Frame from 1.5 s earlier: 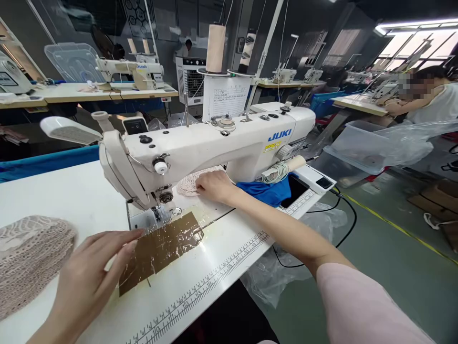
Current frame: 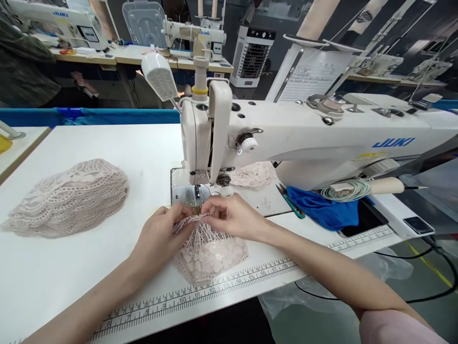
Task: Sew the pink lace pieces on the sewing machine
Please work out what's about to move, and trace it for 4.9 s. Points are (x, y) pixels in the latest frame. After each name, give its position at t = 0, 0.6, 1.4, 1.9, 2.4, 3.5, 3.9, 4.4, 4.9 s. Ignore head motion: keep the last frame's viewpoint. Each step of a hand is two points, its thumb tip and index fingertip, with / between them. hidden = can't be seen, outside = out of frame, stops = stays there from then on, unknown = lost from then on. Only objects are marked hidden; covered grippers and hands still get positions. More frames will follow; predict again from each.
pink lace piece: (208, 250) (205, 251) (190, 275) (214, 252) (211, 238) (210, 229) (209, 229) (209, 226) (203, 214)
left hand: (195, 221)/(188, 219) (185, 227)/(185, 229) (199, 246)/(202, 258) (190, 230)/(201, 226) (195, 224)/(205, 214) (200, 220)/(205, 203) (201, 218)/(204, 203) (200, 218)/(202, 201) (192, 237)/(195, 235)
right hand: (203, 220)/(203, 221) (207, 221)/(201, 224) (205, 246)/(209, 250) (200, 211)/(200, 216) (216, 204)/(214, 203) (209, 209)/(208, 203) (210, 209)/(208, 201) (209, 206)/(208, 199) (224, 229)/(224, 235)

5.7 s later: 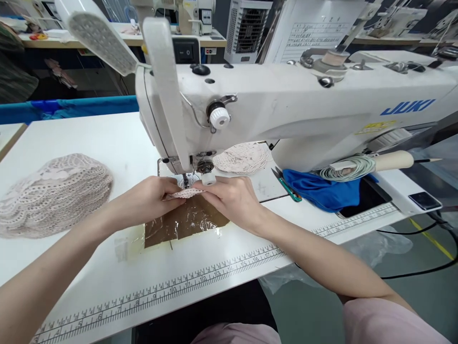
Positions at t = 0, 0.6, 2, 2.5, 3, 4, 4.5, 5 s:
pink lace piece: (188, 193) (190, 201) (188, 192) (185, 186) (187, 190) (183, 181) stops
left hand: (186, 197)/(170, 210) (180, 219)/(194, 208) (177, 202)/(190, 189) (180, 196)/(186, 199) (183, 216)/(193, 205) (181, 203)/(189, 191) (182, 211)/(190, 197) (181, 204)/(188, 192)
right hand: (203, 186)/(192, 187) (205, 206)/(201, 214) (203, 191)/(199, 199) (195, 191)/(193, 193) (199, 201)/(195, 208) (195, 193)/(193, 193) (193, 202)/(190, 197) (193, 199)/(190, 192)

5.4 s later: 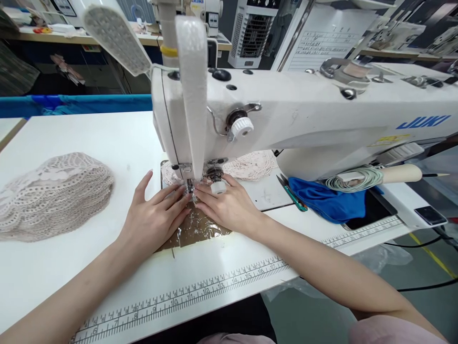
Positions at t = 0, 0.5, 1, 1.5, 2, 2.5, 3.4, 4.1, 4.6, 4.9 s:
pink lace piece: (186, 180) (184, 177) (172, 201) (191, 225) (193, 224) (191, 224) (194, 221) (194, 212) (192, 209) (192, 203)
left hand: (184, 208)/(192, 196) (180, 203)/(187, 191) (170, 205)/(173, 200) (186, 213)/(193, 200) (190, 215)/(196, 199) (190, 216)/(197, 199) (200, 247)/(198, 207) (195, 229)/(195, 206) (193, 223)/(195, 201) (185, 223)/(195, 209)
right hand: (197, 201)/(198, 198) (198, 201)/(198, 195) (191, 222)/(180, 219) (210, 206)/(199, 206) (211, 205)/(200, 200) (210, 205)/(201, 199) (204, 214)/(202, 220) (205, 213)/(200, 218) (203, 207)/(198, 211) (203, 211)/(197, 214)

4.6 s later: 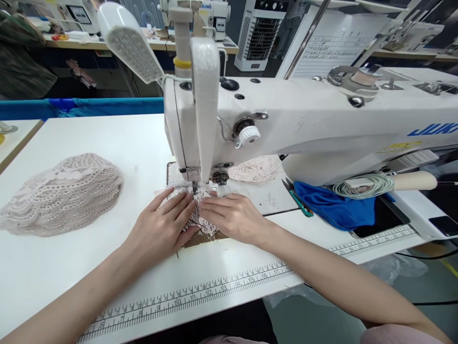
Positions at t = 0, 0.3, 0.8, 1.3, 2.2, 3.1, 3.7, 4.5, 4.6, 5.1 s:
pink lace piece: (197, 210) (197, 205) (193, 197) (192, 193) (188, 186) (184, 177) (175, 175) (195, 260) (196, 261) (205, 264)
left hand: (197, 224)/(200, 203) (190, 224)/(199, 211) (190, 218)/(197, 201) (189, 222)/(198, 210) (192, 218)/(197, 204) (190, 214)/(194, 198) (187, 205)/(186, 185) (185, 214)/(177, 208) (183, 210)/(177, 211) (188, 221)/(186, 222)
right hand: (207, 209)/(202, 213) (208, 213)/(201, 215) (209, 208)/(201, 210) (209, 208)/(200, 210) (210, 206)/(200, 205) (211, 201)/(199, 198) (213, 201)/(202, 201) (215, 236)/(195, 241) (215, 236)/(197, 242) (202, 218)/(197, 213)

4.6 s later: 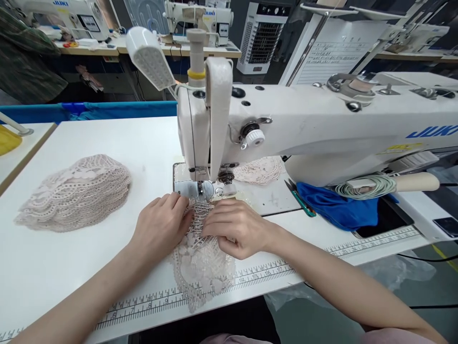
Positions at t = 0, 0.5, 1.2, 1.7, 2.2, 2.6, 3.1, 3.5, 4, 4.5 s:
pink lace piece: (203, 256) (212, 258) (212, 262) (212, 262) (216, 261) (228, 276) (227, 247) (222, 238) (221, 232) (221, 232)
left hand: (190, 208)/(185, 209) (196, 218)/(193, 219) (193, 218)/(194, 224) (193, 218)/(194, 224) (192, 219)/(199, 213) (207, 242)/(201, 255) (198, 224)/(209, 214) (200, 216)/(207, 203) (203, 213)/(207, 199) (203, 213)/(208, 199)
right hand: (221, 232)/(203, 238) (209, 215)/(204, 211) (212, 219)/(204, 214) (212, 219)/(203, 215) (213, 225)/(212, 229) (210, 240)/(212, 241) (212, 192)/(213, 195) (206, 213)/(205, 199) (208, 206)/(207, 199) (210, 206)/(207, 196)

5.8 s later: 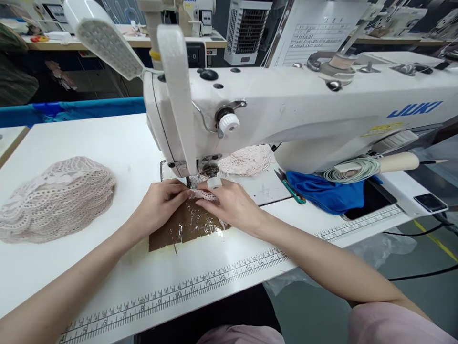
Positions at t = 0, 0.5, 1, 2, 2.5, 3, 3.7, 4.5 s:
pink lace piece: (205, 196) (198, 194) (197, 193) (198, 194) (197, 190) (198, 184) (199, 189) (189, 218)
left hand: (191, 188)/(193, 199) (191, 218)/(196, 204) (192, 220)/(195, 203) (191, 219)/(196, 206) (190, 214)/(194, 200) (190, 210)/(193, 195) (202, 222)/(202, 200) (170, 206)/(164, 204)
right hand: (200, 196)/(199, 192) (205, 204)/(200, 210) (205, 202)/(199, 209) (196, 209)/(194, 204) (197, 204)/(194, 198) (198, 199)/(195, 195) (206, 189)/(199, 185) (213, 192)/(205, 195)

